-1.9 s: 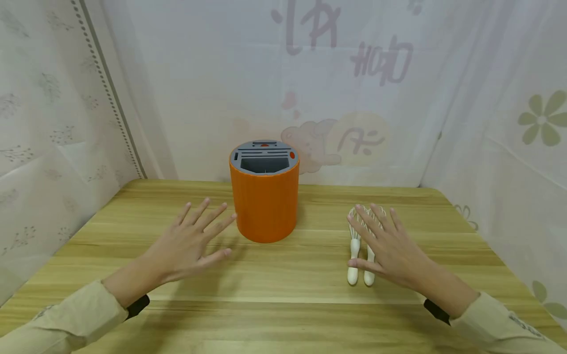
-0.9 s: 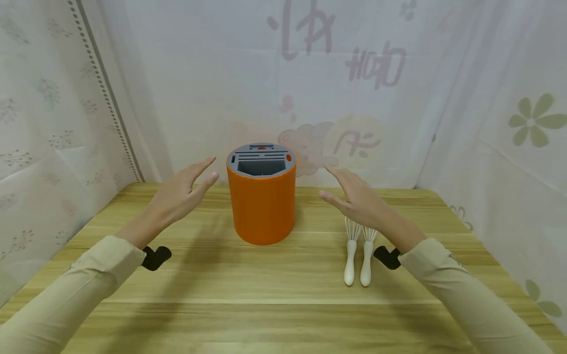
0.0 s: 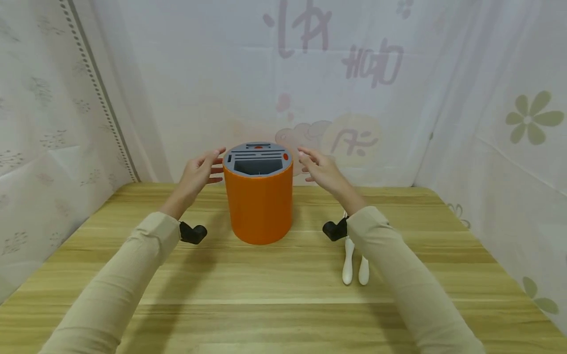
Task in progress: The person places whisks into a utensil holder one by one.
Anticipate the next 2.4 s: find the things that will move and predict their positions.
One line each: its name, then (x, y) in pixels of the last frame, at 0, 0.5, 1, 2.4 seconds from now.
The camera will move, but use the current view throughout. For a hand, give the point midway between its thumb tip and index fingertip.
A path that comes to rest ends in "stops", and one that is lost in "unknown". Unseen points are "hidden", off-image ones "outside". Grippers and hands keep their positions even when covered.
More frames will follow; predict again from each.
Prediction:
orange utensil holder with gray top: (259, 194) (259, 193) (260, 192) (274, 203)
left hand: (213, 148) (218, 154) (220, 152) (235, 162)
right hand: (291, 150) (282, 154) (285, 154) (303, 164)

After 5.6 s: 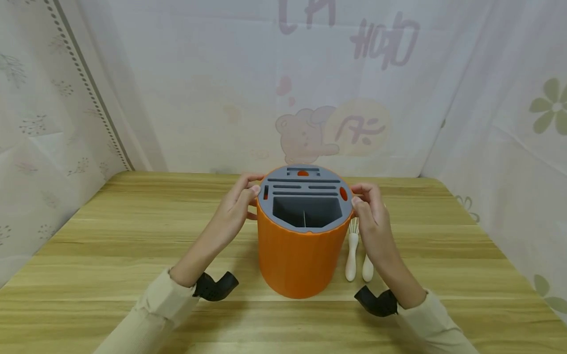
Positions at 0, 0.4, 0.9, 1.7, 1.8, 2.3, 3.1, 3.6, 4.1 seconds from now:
white whisk: (368, 260) (368, 260) (368, 260) (368, 260) (368, 260) (372, 231) (377, 229) (386, 220) (400, 201)
right hand: (346, 195) (348, 197) (347, 190) (375, 195) (374, 201) (370, 210) (375, 206) (390, 193) (416, 170)

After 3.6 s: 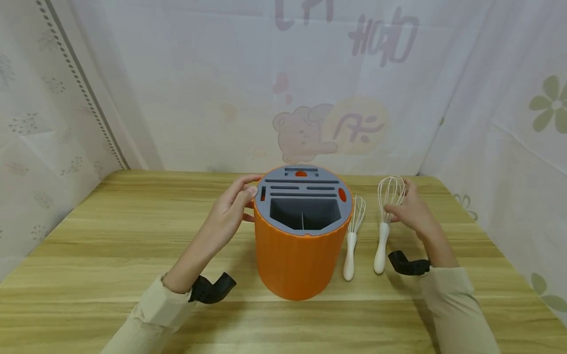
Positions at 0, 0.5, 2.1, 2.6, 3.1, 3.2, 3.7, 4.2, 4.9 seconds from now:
white whisk: (384, 225) (399, 207) hidden (415, 186) (377, 188) (368, 190) (341, 204) (330, 216) (322, 219)
right hand: (388, 192) (415, 169) unknown

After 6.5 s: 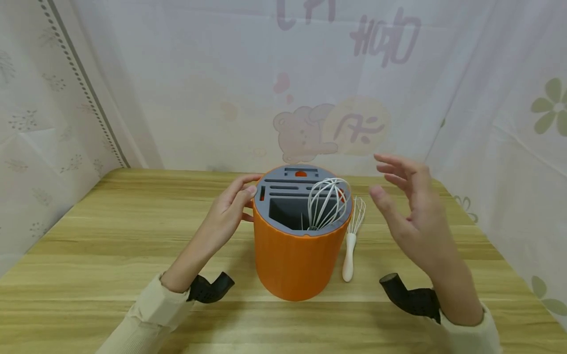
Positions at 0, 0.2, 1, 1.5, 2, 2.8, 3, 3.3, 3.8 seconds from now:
right hand: (372, 174) (381, 167) (354, 197) (349, 207) (349, 209) (346, 214) (346, 214) (347, 213) (360, 199)

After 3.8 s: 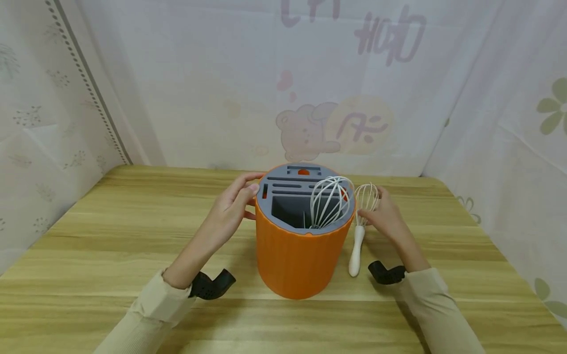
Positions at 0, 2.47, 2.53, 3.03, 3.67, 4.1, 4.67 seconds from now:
white whisk: (360, 227) hidden hidden hidden (294, 213) (289, 215) (288, 215)

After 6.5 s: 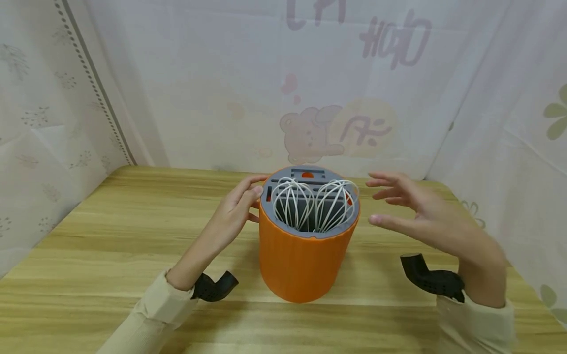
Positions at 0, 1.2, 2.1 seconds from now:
left hand: (259, 183) (268, 212) unknown
right hand: (364, 197) (334, 213) unknown

